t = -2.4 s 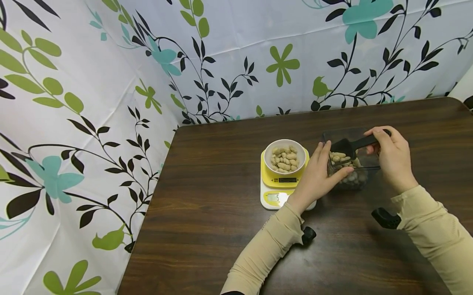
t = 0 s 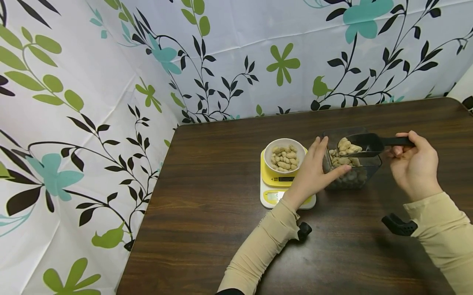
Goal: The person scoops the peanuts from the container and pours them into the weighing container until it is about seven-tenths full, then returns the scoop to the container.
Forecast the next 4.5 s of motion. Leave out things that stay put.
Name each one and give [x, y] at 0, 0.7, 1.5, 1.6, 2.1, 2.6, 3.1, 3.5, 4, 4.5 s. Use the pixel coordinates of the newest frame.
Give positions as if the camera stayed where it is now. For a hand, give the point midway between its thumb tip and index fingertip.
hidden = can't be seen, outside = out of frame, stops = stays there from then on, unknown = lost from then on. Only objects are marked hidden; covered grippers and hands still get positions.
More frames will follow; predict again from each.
black plastic scoop: hidden [347, 127] [318, 131] [317, 132] [312, 138] [311, 141] [311, 141] [312, 140] [324, 130] hidden
scoopful of peanuts: hidden [321, 132] [297, 138] [296, 139] [294, 146] [291, 152] [286, 155] [286, 155] [286, 155] hidden
left hand: [333, 150] [304, 137] [277, 151] [277, 152] unknown

